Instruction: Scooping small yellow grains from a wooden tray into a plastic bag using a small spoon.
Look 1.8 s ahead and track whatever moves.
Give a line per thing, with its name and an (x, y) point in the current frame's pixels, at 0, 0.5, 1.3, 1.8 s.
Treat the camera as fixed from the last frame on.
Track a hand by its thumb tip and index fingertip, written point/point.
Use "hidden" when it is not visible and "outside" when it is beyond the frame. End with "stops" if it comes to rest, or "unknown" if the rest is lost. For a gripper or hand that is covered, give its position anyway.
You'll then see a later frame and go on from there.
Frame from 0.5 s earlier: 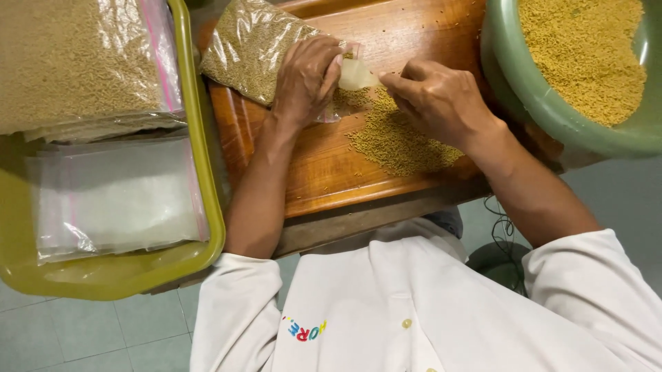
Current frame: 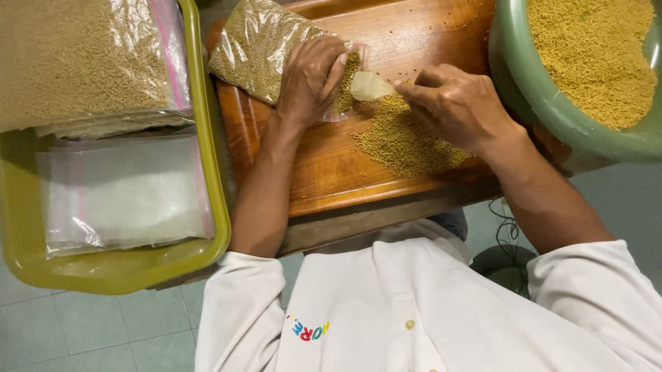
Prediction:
small translucent plastic spoon: (372, 87) (357, 97) (366, 98) (370, 72)
left hand: (342, 58)/(346, 52) (345, 59)/(348, 49) (330, 57)/(333, 34) (326, 56)/(333, 34)
right hand: (409, 104)/(394, 86) (396, 107)/(383, 92) (403, 109)/(389, 97) (398, 91)/(399, 84)

